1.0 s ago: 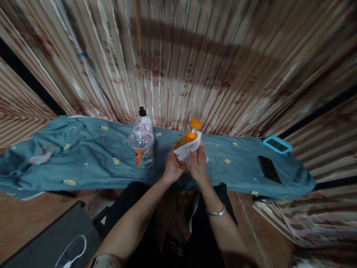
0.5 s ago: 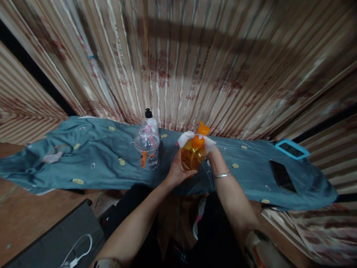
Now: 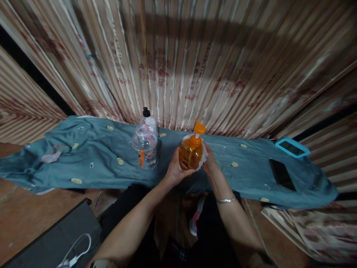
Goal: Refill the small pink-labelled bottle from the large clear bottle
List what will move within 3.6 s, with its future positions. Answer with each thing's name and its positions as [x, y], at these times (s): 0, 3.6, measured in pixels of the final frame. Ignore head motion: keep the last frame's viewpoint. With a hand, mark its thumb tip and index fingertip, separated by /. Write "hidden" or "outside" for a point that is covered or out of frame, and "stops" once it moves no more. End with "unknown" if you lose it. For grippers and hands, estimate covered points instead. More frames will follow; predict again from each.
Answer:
right hand: [196, 139]/[189, 141] [188, 144]/[186, 146]

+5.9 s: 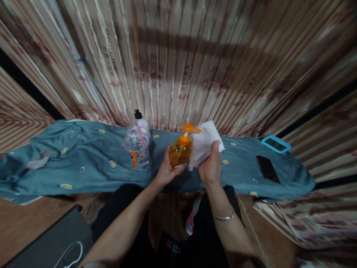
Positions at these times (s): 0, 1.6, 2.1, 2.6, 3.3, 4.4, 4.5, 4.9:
orange pump bottle: [181, 150] [181, 149] [177, 145] [175, 142] [185, 146] hidden hidden [219, 133]
white paper tissue: [205, 141] [185, 173] [177, 185] [183, 176] stops
left hand: [185, 167]/[172, 145] [186, 163]/[176, 150] [185, 157]/[174, 146] [183, 157]/[171, 146] [190, 162]/[179, 147] [175, 172]/[178, 159] [174, 172]/[177, 159] [173, 173]/[175, 163]
right hand: [217, 141]/[196, 140] [187, 152]/[180, 154] [184, 155]/[170, 160] unknown

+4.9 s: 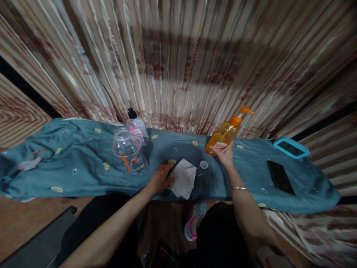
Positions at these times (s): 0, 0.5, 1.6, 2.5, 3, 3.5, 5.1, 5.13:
white paper tissue: [183, 179] [183, 179] [174, 174] [176, 172] [179, 177] stops
small pink-labelled bottle: [137, 128] [137, 128] [137, 128] [137, 128] [137, 128] [137, 128] [164, 136] [165, 136]
black bottle cap: [132, 113] [132, 113] [132, 113] [132, 113] [132, 113] [132, 113] [172, 118] [173, 118]
left hand: [171, 178]/[174, 166] [170, 178]/[175, 165] [164, 170]/[167, 157] [163, 181]/[173, 181] [161, 175]/[167, 170] [160, 179]/[162, 172] [151, 180]/[123, 163] [155, 183]/[130, 166]
right hand: [215, 144]/[225, 139] [218, 151]/[227, 146] [181, 167]/[183, 164] [186, 177]/[190, 176] [202, 162]/[204, 162] [201, 163]/[205, 162] unknown

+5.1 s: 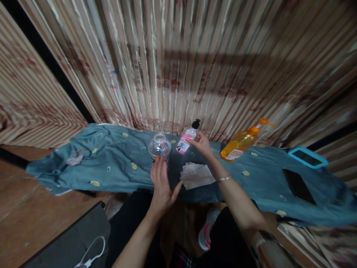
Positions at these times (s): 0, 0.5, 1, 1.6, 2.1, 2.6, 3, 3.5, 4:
small pink-labelled bottle: [187, 140] [200, 154] [206, 159] [202, 166] [202, 164] [200, 164] [201, 164] stops
black bottle cap: [196, 124] [209, 142] [217, 146] [219, 149] [217, 149] [215, 148] [214, 148] [216, 147] [217, 147]
left hand: [181, 180]/[166, 162] [202, 172]/[186, 147] unknown
right hand: [190, 138]/[191, 135] [200, 154]/[200, 151] [209, 153]/[211, 144] [205, 149]/[203, 149] unknown

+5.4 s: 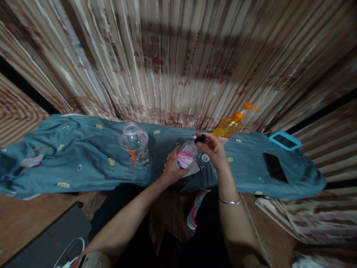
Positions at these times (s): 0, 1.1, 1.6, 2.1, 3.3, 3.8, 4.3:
black bottle cap: [200, 138] [207, 136] [205, 145] [205, 151] stops
left hand: [190, 169]/[180, 147] [189, 169]/[181, 147] [186, 168]/[178, 146] [188, 168]/[178, 146] [184, 167]/[178, 149] [141, 165]/[113, 154] [150, 154]/[134, 144]
right hand: [196, 144]/[198, 136] [204, 140]/[202, 135] unknown

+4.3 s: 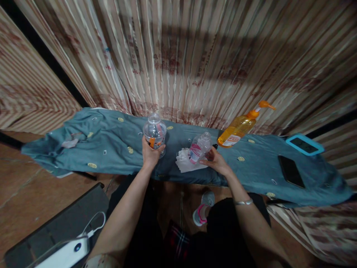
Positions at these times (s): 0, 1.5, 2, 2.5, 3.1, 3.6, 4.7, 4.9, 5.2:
large clear bottle with orange handle: [155, 135] [251, 201] [252, 173] [241, 170] [233, 169] [235, 173] [238, 175] [239, 177] [244, 179]
left hand: [164, 145]/[150, 135] [224, 216]/[211, 166] [197, 158]/[189, 134] [200, 158]/[198, 139] [196, 155]/[192, 143] [196, 157]/[194, 145] stops
right hand: [201, 154]/[201, 147] [255, 223]/[235, 206] [273, 192]/[245, 176] [258, 186]/[242, 179] [252, 186]/[240, 180] [255, 194]/[242, 185] [262, 194]/[254, 188] [269, 197]/[258, 189] [272, 203]/[263, 193]

